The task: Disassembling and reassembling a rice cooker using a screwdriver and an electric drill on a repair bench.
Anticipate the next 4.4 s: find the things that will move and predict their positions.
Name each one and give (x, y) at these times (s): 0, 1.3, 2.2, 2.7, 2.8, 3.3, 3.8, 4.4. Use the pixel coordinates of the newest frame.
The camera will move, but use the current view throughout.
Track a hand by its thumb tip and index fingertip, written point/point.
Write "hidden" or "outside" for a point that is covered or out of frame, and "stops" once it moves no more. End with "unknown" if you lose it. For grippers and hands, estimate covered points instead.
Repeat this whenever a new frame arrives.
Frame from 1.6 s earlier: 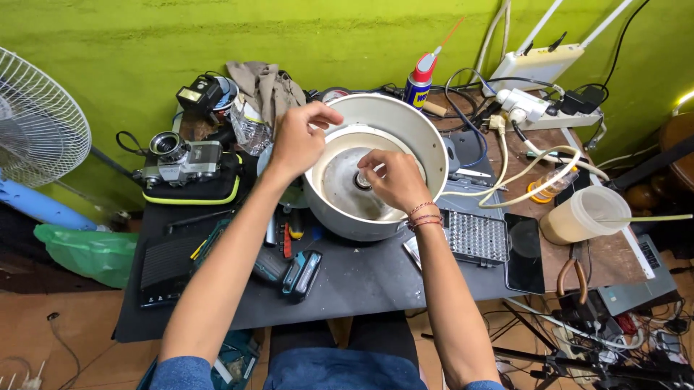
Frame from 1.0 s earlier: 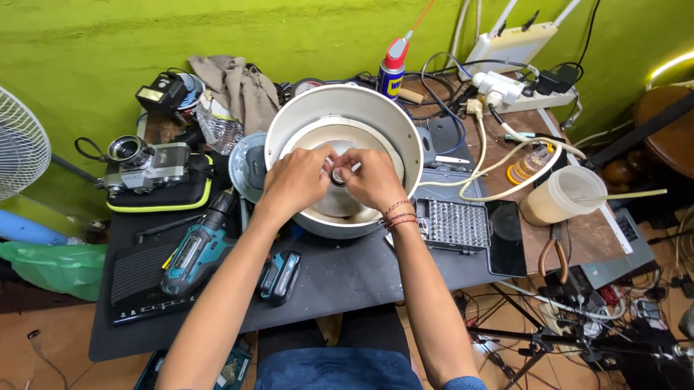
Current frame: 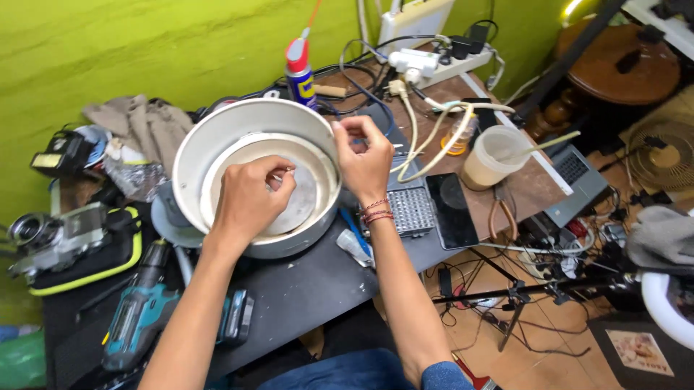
dark-handled precision screwdriver: hidden (365, 158) (381, 138) (372, 125) (373, 124) (340, 161) (316, 176) (291, 182)
small metal screw: (292, 171) (379, 161) hidden hidden hidden (301, 137) (281, 142) (261, 145)
left hand: (290, 172)/(292, 171) (374, 162)/(379, 158) (331, 153)/(333, 177) (329, 157)/(333, 177) (328, 156)/(336, 168) (303, 140)/(308, 125) (274, 141)/(279, 136) (252, 141)/(258, 136)
right hand: (336, 126)/(338, 125) (369, 165)/(368, 153) (379, 150)/(362, 146) (370, 143)/(357, 142) (370, 141)/(357, 141) (346, 173)/(323, 144) (321, 182)/(298, 166) (295, 188)/(275, 167)

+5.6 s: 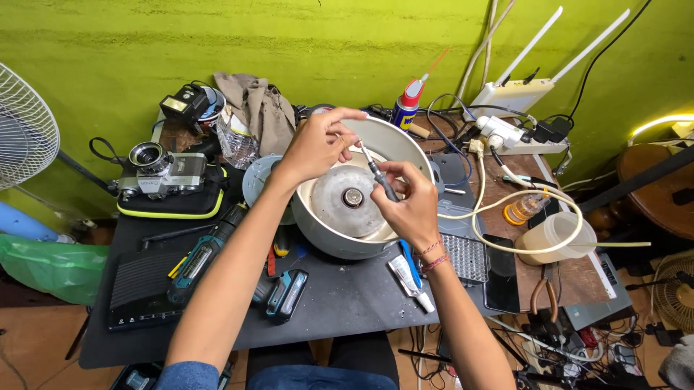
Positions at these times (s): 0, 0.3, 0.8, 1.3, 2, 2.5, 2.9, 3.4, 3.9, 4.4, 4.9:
dark-handled precision screwdriver: (380, 178) (377, 161) (361, 174) (352, 166) (352, 159) stops
left hand: (355, 136)/(364, 118) (328, 115)/(338, 107) (333, 145)/(333, 126) (340, 138)/(359, 118) (337, 138)/(353, 122) (336, 144)/(351, 130) (342, 139)/(348, 137) (346, 136)/(346, 133) (340, 135)/(350, 135) stops
right hand: (380, 186)/(380, 164) (380, 172)/(381, 162) (359, 178)/(355, 178) (348, 178)/(347, 180) (345, 172)/(345, 174) (346, 173)/(346, 174) (348, 174)/(357, 171) (341, 170)/(346, 176) (349, 166)/(342, 178) (349, 163)/(340, 179) (349, 159)/(352, 170)

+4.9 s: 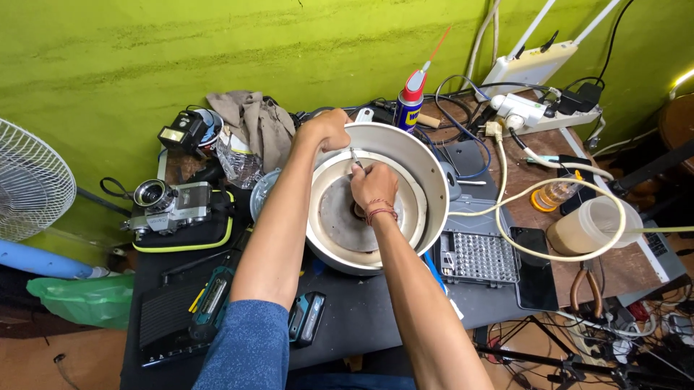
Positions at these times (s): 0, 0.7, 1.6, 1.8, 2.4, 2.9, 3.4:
dark-handled precision screwdriver: (358, 166) (358, 167) (355, 170) (356, 170) (356, 167) (384, 174) (380, 173)
left hand: (341, 141)/(352, 139) (343, 142)/(351, 140) (342, 141)/(348, 142) (341, 140)/(347, 140) (349, 143)/(353, 137) (367, 157)/(378, 135) (367, 204)/(384, 182)
right hand: (355, 166)/(360, 175) (357, 166)/(361, 175) (359, 162)/(346, 172) (356, 174)/(362, 172) (361, 163)/(349, 184) (385, 184)/(384, 176) (381, 194)/(374, 187)

